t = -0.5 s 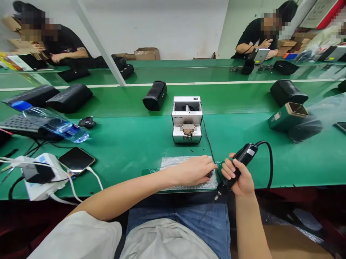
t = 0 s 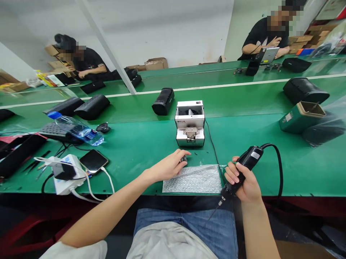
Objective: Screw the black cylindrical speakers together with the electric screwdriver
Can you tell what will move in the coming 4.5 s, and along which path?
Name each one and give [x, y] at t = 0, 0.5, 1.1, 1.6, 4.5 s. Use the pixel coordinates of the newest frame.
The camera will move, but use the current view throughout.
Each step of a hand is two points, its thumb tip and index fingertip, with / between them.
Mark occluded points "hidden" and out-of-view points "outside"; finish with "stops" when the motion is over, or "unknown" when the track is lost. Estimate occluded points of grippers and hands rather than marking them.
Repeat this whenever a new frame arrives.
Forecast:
small round black and silver disc: [183, 159] [202, 153] [190, 152] [167, 157] [139, 154]
left hand: [186, 162]/[190, 156] [199, 156]/[202, 150] [189, 155]/[193, 148] [170, 159]/[173, 148] [165, 114]/[164, 121]

